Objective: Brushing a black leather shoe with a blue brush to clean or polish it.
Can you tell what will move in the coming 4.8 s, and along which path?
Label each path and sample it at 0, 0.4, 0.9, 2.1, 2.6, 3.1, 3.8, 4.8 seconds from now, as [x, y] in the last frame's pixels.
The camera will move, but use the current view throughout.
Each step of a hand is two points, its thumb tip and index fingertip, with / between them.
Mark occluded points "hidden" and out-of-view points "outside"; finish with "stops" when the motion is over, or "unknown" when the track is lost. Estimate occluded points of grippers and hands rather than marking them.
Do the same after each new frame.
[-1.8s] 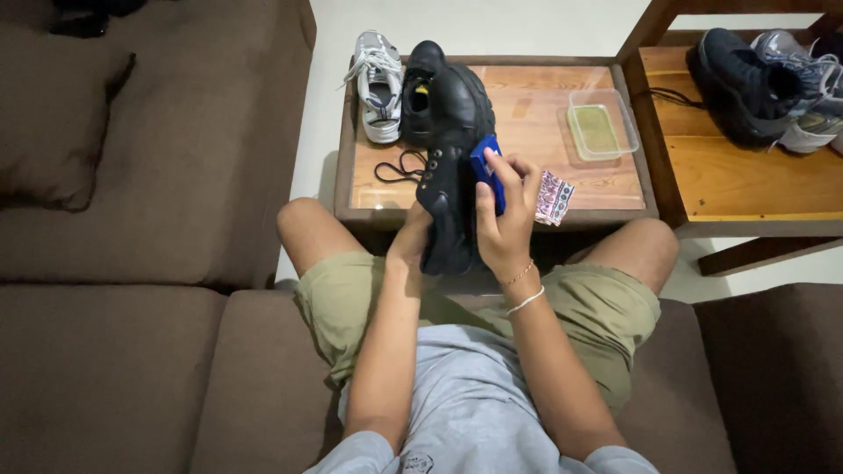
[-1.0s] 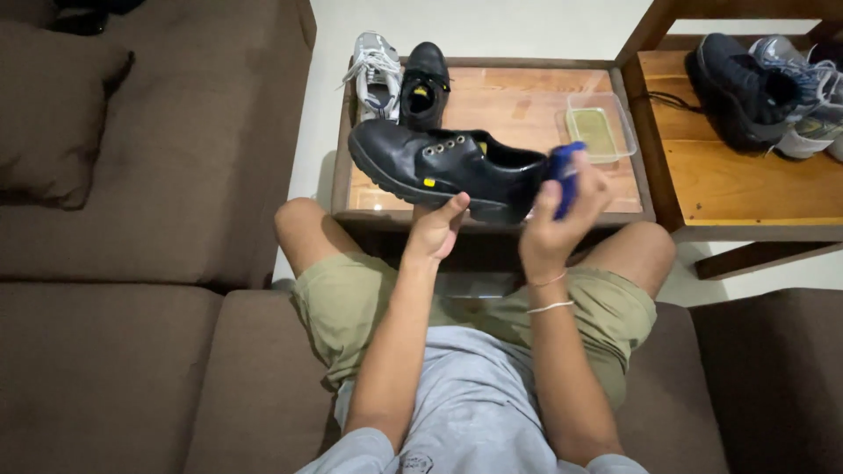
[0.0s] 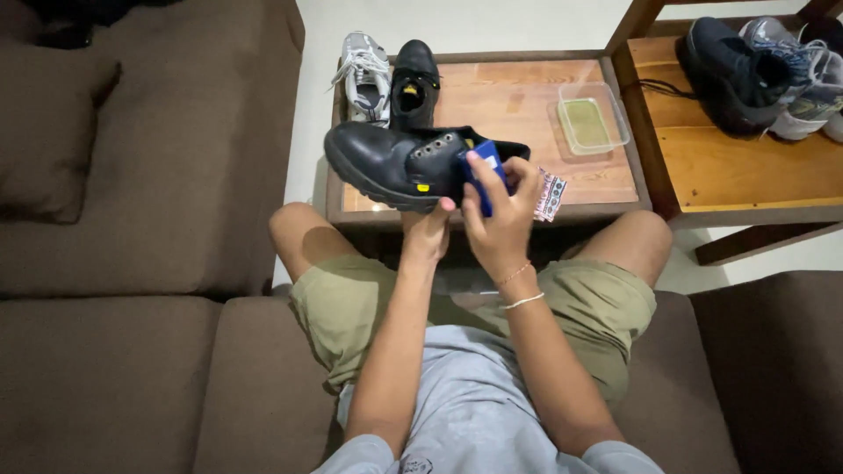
black leather shoe without laces: [424, 166] [427, 166] [429, 176] [439, 182] [450, 206] [456, 226] [448, 205] [498, 168]
blue shoe brush: [486, 175] [482, 176] [481, 179] [454, 144] [463, 146] [471, 188] [481, 166] [535, 189]
left hand: [462, 198]/[424, 153] [458, 199]/[421, 155] [473, 215]/[423, 157] [461, 229]/[441, 158] [438, 212]/[457, 187] [442, 220]/[465, 201] [427, 203]/[455, 186] [475, 209]/[459, 152]
right hand: [469, 185]/[472, 156] [466, 187]/[471, 156] [469, 192]/[465, 163] [443, 161]/[439, 125] [456, 167]/[443, 132] [464, 212]/[446, 196] [475, 180]/[461, 151] [553, 190]/[559, 164]

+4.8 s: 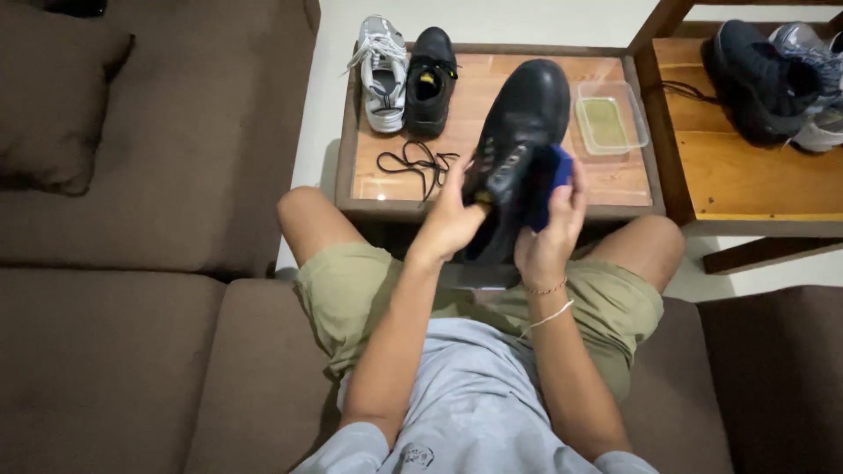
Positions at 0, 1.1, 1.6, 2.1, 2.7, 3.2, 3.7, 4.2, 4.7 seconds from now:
black leather shoe without laces: [515, 161] [482, 178] [486, 161] [492, 157] [479, 165] [473, 178] [477, 166] [476, 172] [475, 155]
blue shoe brush: [552, 184] [532, 142] [507, 165] [565, 109] [519, 164] [520, 164] [488, 190] stops
left hand: [489, 202]/[475, 142] [452, 207]/[460, 159] [440, 202]/[452, 146] [440, 192]/[452, 142] [449, 191]/[455, 149] [447, 199]/[462, 183] [443, 192]/[456, 182] [438, 200]/[455, 184] [439, 191]/[452, 178]
right hand: [571, 187]/[578, 160] [517, 154]/[510, 121] [494, 181]/[481, 158] [548, 116]/[546, 82] [504, 181]/[500, 154] [505, 178]/[496, 152] [481, 206]/[470, 185] [484, 198]/[472, 175] [474, 202]/[467, 173]

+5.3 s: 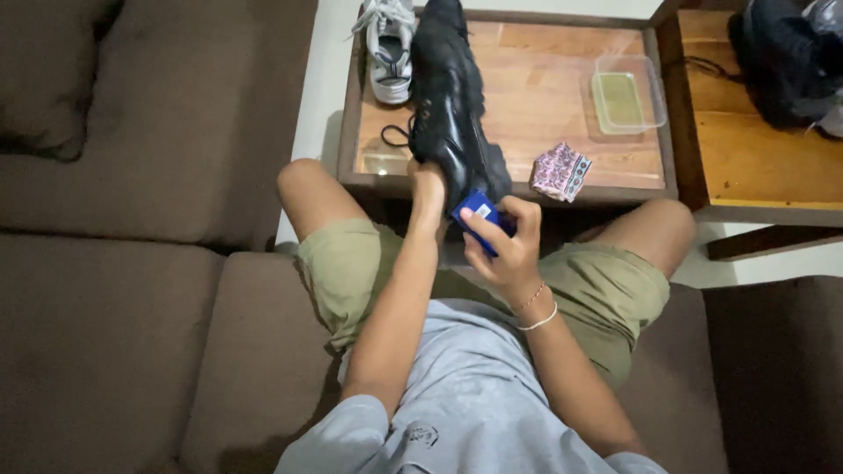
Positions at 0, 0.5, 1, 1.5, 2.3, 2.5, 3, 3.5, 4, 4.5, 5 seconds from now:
black leather shoe without laces: [450, 115] [437, 127] [478, 138] [503, 165] [505, 163] [500, 151] [501, 149] [500, 146] [492, 175] [472, 178] [455, 172]
blue shoe brush: [482, 221] [508, 188] [524, 181] [573, 130] [594, 101] [531, 146] [578, 119] [525, 147] [535, 136] [506, 132] [477, 165]
left hand: [447, 158]/[457, 153] [455, 167]/[463, 160] [459, 161]/[466, 149] [464, 191]/[476, 144] [455, 193]/[481, 135] [466, 183]/[470, 133] [463, 180]/[468, 134] [459, 179]/[471, 131] [450, 196]/[465, 147] [455, 189]/[461, 175] [437, 175]/[443, 171]
right hand: [470, 233]/[464, 212] [493, 200]/[492, 176] [513, 187]/[516, 160] [552, 134]/[564, 100] [577, 109]/[584, 69] [517, 160]/[504, 133] [559, 131]/[552, 99] [508, 164]/[497, 142] [521, 149]/[516, 118] [493, 141]/[490, 115] [466, 179]/[459, 161]

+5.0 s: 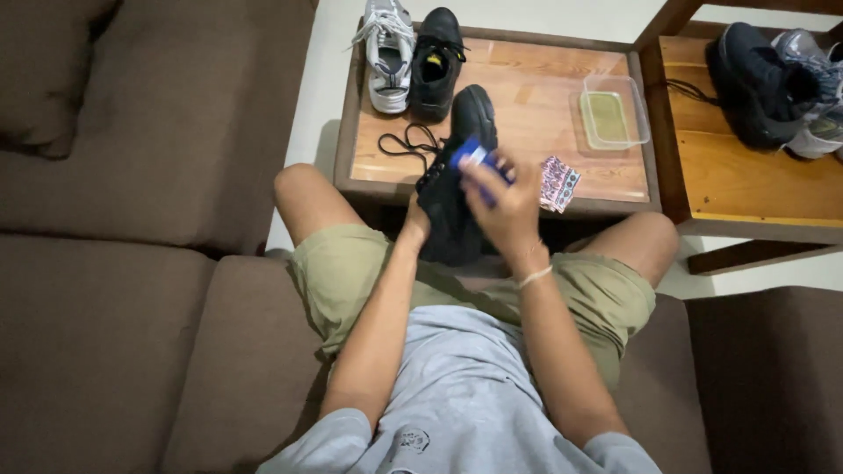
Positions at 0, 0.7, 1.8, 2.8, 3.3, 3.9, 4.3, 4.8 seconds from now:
black leather shoe without laces: [456, 178] [462, 179] [462, 161] [493, 172] [483, 166] [480, 164] [474, 151] [479, 164]
blue shoe brush: [481, 170] [471, 200] [464, 216] [524, 162] [566, 145] [506, 161] [475, 173] [533, 134]
left hand: [438, 180]/[444, 177] [441, 196]/[444, 196] [447, 202]/[454, 188] [454, 206]/[457, 170] [426, 206]/[450, 175] [436, 198]/[453, 176] [429, 204]/[434, 167] [439, 204]/[444, 169]
right hand: [469, 183]/[464, 165] [461, 210]/[458, 195] [457, 229]/[450, 215] [512, 173]/[518, 151] [545, 146]/[564, 124] [503, 164]/[508, 141] [462, 185]/[458, 173] [522, 143]/[524, 119]

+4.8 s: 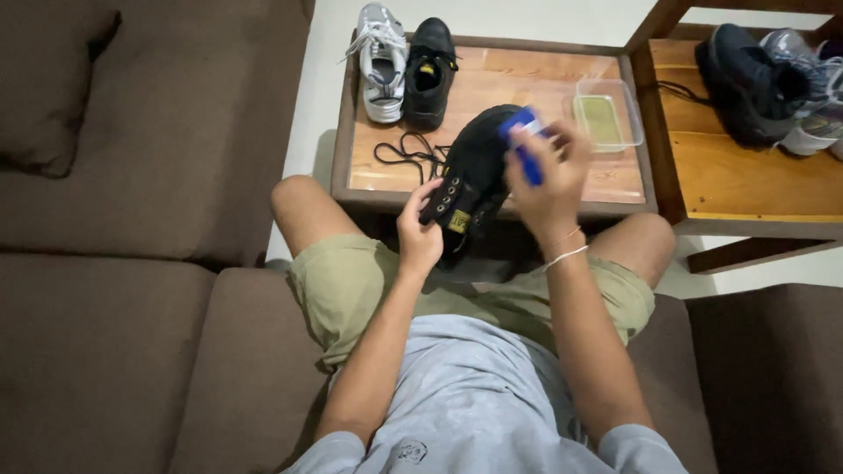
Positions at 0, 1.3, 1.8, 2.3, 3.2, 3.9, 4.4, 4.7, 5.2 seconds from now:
black leather shoe without laces: [474, 174] [480, 192] [485, 191] [473, 182] [483, 190] [474, 209] [461, 192] [442, 187] [447, 170]
blue shoe brush: [526, 144] [528, 170] [521, 174] [495, 203] [537, 154] [517, 221] [495, 207] [486, 195] [467, 201]
left hand: [435, 214]/[439, 180] [473, 211]/[468, 185] [467, 211]/[467, 181] [467, 206]/[466, 186] [462, 226]/[448, 182] [453, 209]/[455, 185] [461, 218]/[465, 187] [441, 204]/[439, 169] [428, 200]/[423, 143]
right hand: [515, 152]/[515, 129] [516, 177]/[517, 155] [509, 183]/[508, 158] [483, 216]/[482, 195] [521, 160]/[531, 134] [506, 231]/[509, 209] [482, 215]/[484, 191] [473, 201]/[477, 177] [454, 208]/[460, 181]

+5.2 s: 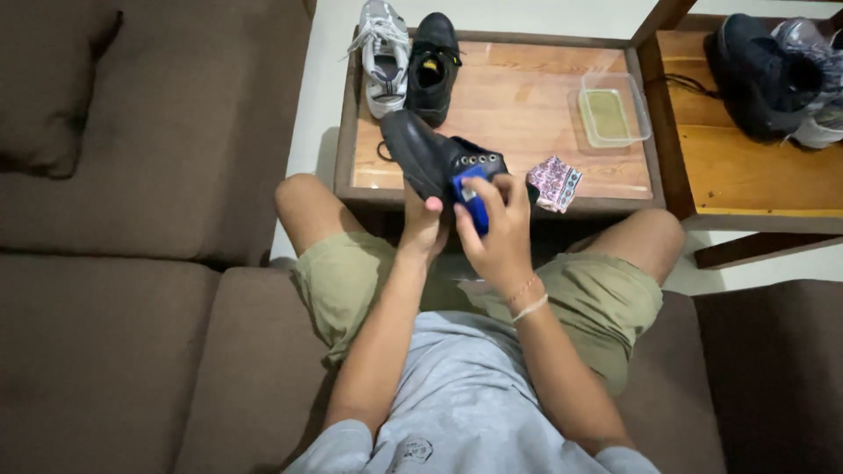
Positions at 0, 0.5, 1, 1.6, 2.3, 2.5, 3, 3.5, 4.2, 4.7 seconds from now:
black leather shoe without laces: [452, 167] [470, 122] [456, 125] [450, 128] [473, 137] [453, 137] [437, 130] [440, 131] [443, 122] [461, 140]
blue shoe brush: [472, 199] [519, 141] [518, 139] [569, 139] [518, 151] [564, 150] [534, 157] [570, 139] [544, 143] [511, 154]
left hand: [432, 198]/[426, 139] [449, 147]/[443, 96] [422, 148]/[426, 111] [396, 148]/[413, 123] [445, 149]/[453, 127] [400, 141]/[424, 123] [373, 133]/[406, 121] [371, 139]/[405, 124] [417, 149]/[408, 101] [451, 185]/[456, 98]
right hand: [459, 206]/[465, 179] [502, 143]/[515, 111] [499, 142]/[509, 110] [551, 141]/[571, 108] [497, 155]/[507, 122] [547, 149]/[564, 118] [512, 164]/[526, 134] [559, 146]/[574, 113] [526, 146]/[545, 111] [497, 166]/[500, 132]

